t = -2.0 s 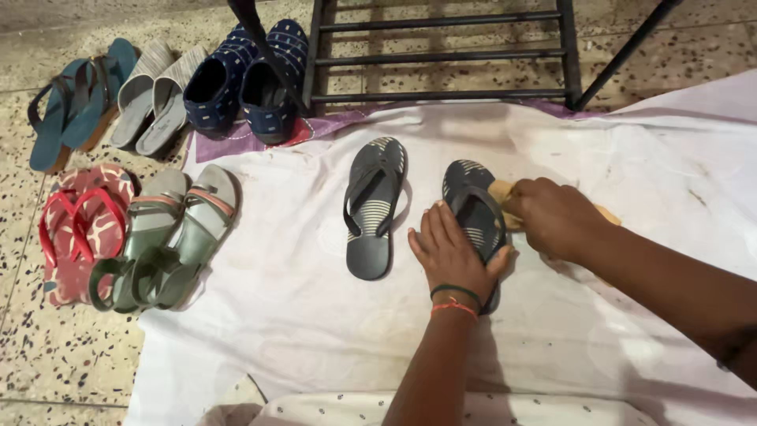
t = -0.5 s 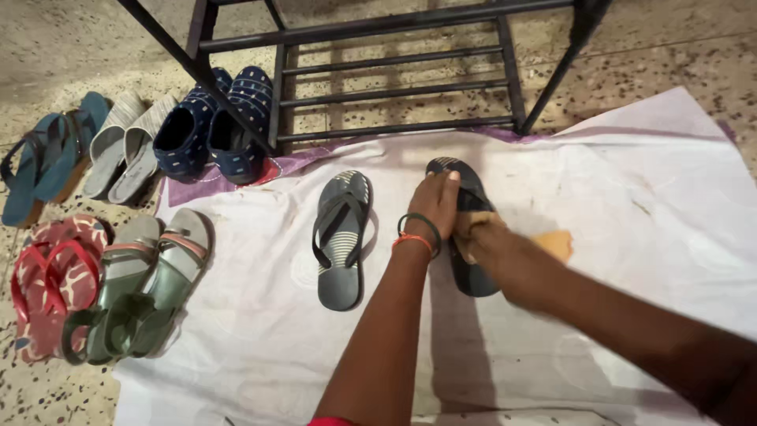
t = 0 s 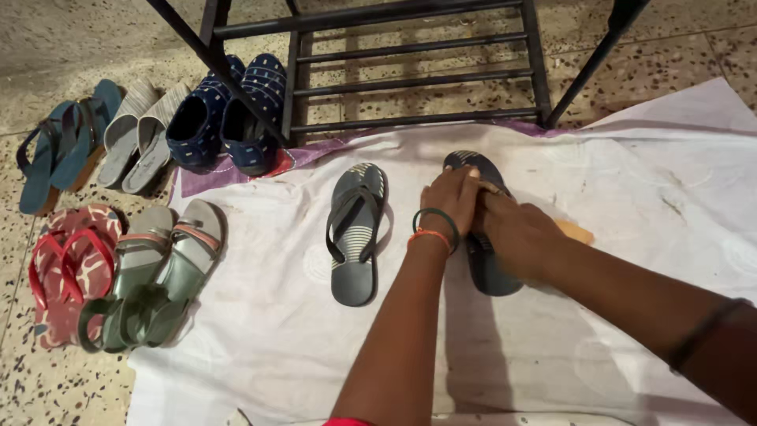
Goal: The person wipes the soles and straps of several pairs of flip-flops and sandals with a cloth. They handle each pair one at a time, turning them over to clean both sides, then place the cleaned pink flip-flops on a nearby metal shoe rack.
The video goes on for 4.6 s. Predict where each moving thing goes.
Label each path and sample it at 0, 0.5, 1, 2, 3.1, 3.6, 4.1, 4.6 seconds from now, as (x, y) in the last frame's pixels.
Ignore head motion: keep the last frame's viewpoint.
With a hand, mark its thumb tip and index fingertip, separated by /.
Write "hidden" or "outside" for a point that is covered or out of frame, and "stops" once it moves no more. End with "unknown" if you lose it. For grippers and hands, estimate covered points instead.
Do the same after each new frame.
yellow cloth: (565, 231) (523, 252) (528, 268) (502, 270) (500, 237) (500, 260) (537, 268) (554, 238)
left hand: (474, 174)/(472, 167) (474, 173)/(471, 168) (476, 175)/(475, 170) (475, 174)/(470, 165) (473, 167)/(473, 175) (472, 169)/(469, 168) (474, 200)/(474, 167) (461, 182)/(458, 163)
right hand: (502, 248)/(471, 224) (531, 296)/(486, 255) (509, 243)/(486, 223) (533, 290)/(485, 269) (509, 230)/(475, 226) (534, 288)/(482, 263) (560, 285)/(529, 258) (588, 248)/(553, 229)

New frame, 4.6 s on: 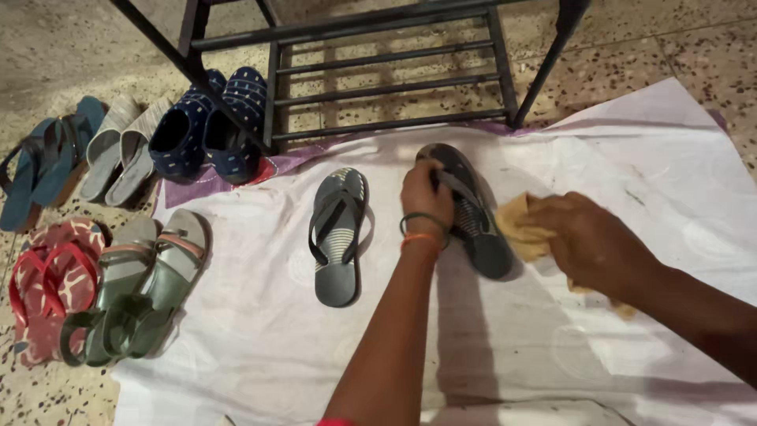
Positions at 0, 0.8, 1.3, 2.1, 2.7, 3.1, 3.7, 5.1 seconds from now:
black flip-flop with white stripes: (468, 211) (472, 231) (462, 224) (446, 230) (439, 215) (456, 218) (460, 229) (458, 245)
yellow cloth: (529, 231) (481, 177) (556, 223) (484, 224) (457, 275) (534, 145) (529, 163) (455, 235)
left hand: (442, 182)/(438, 163) (459, 177)/(474, 164) (475, 171)/(486, 155) (448, 175)/(452, 164) (457, 178)/(462, 167) (495, 167)/(502, 156) (500, 163)/(503, 157) (425, 186)/(442, 196)
right hand: (561, 239)/(528, 222) (511, 181)/(477, 167) (551, 196)/(537, 180) (494, 217)/(474, 188) (489, 303)/(475, 307) (532, 135)/(540, 65) (532, 156)/(518, 120) (478, 257)/(443, 234)

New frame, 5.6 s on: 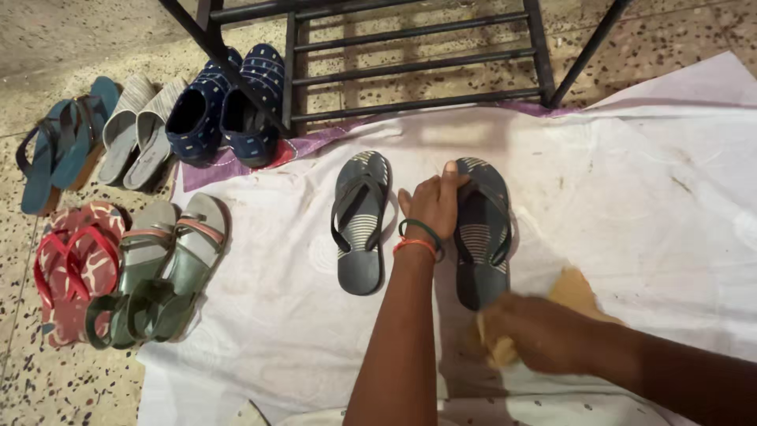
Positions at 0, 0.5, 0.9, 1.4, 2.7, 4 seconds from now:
yellow cloth: (550, 314) (559, 207) (499, 223) (595, 263) (493, 167) (542, 218)
left hand: (449, 166)/(467, 182) (509, 233)/(437, 190) (525, 254)/(436, 207) (509, 251)/(437, 207) (504, 236)/(422, 216) (506, 243)/(426, 214)
right hand: (518, 347)/(487, 349) (552, 180)/(539, 146) (489, 217)/(465, 182) (581, 245)/(560, 247) (505, 182)/(472, 157) (540, 208)/(515, 190)

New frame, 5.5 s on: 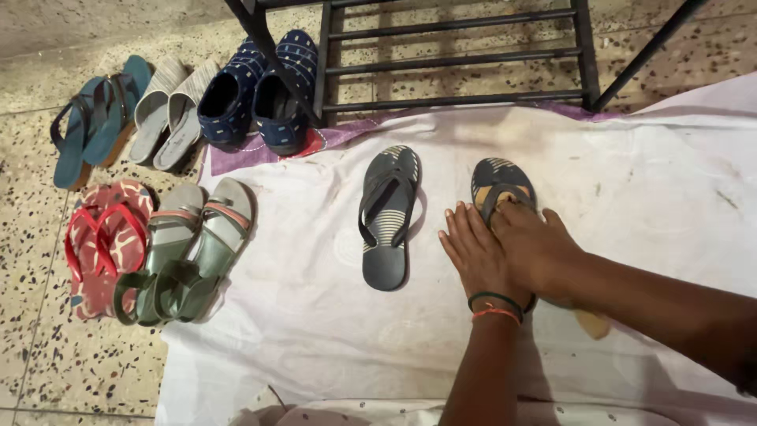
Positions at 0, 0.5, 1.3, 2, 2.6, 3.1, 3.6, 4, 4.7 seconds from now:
yellow cloth: (562, 296) (578, 271) (485, 179) (545, 226) (619, 221) (540, 236) (535, 249) (565, 193) (517, 203)
left hand: (530, 246)/(468, 208) (535, 256)/(464, 206) (546, 249)/(478, 207) (540, 259)/(476, 208) (541, 249)/(471, 207) (548, 252)/(484, 208) (544, 244)/(493, 205) (544, 248)/(473, 209) (547, 250)/(478, 210)
right hand: (506, 262)/(496, 227) (556, 254)/(527, 246) (502, 194)/(476, 187) (523, 191)/(521, 182) (598, 183)/(587, 191) (528, 194)/(516, 198) (532, 232)/(558, 248) (555, 164)/(579, 158) (511, 221)/(508, 204)

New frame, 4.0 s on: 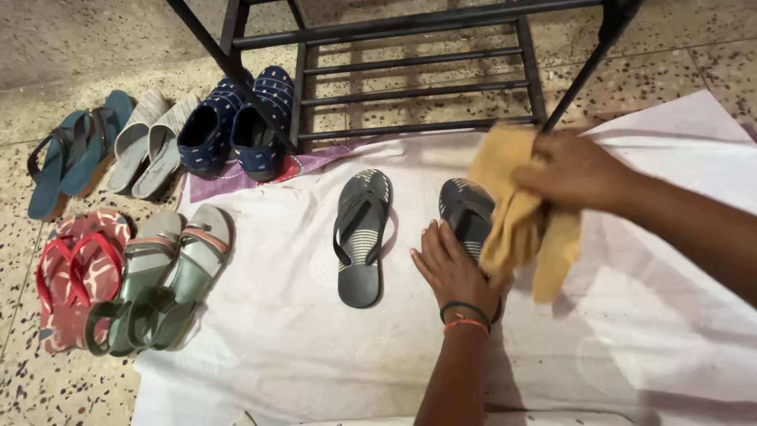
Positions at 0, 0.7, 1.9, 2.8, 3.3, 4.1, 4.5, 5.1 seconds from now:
yellow cloth: (520, 207) (479, 218) (464, 192) (511, 205) (515, 172) (569, 260) (491, 206) (490, 188)
right hand: (509, 181)/(531, 175) (474, 235)/(471, 219) (483, 200)/(457, 194) (482, 185)/(472, 166) (471, 187)/(466, 179) (523, 231)/(528, 223) (472, 194)/(459, 188) (474, 196)/(475, 187)

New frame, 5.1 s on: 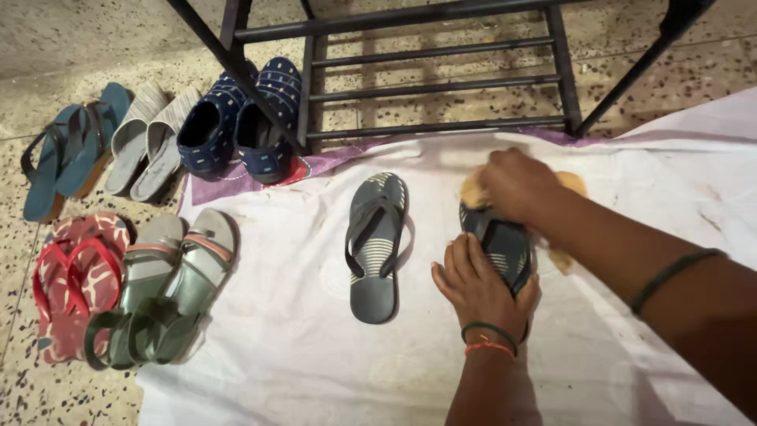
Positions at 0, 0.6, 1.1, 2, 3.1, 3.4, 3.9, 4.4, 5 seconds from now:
yellow cloth: (515, 193) (600, 256) (549, 266) (488, 222) (541, 288) (554, 337) (537, 346) (533, 296) (536, 312)
left hand: (534, 274)/(468, 236) (534, 277)/(458, 236) (537, 277)/(457, 237) (530, 277)/(460, 242) (471, 200)/(479, 203) (485, 217)/(484, 197) (486, 221)/(480, 197) (484, 217)/(475, 198) (496, 225)/(475, 200)
right hand: (497, 201)/(498, 191) (551, 209)/(546, 205) (526, 255)/(516, 237) (482, 231)/(464, 220) (513, 333)/(503, 286) (500, 285)/(494, 245) (502, 291)/(485, 246) (545, 346)/(497, 296) (560, 325)/(525, 308)

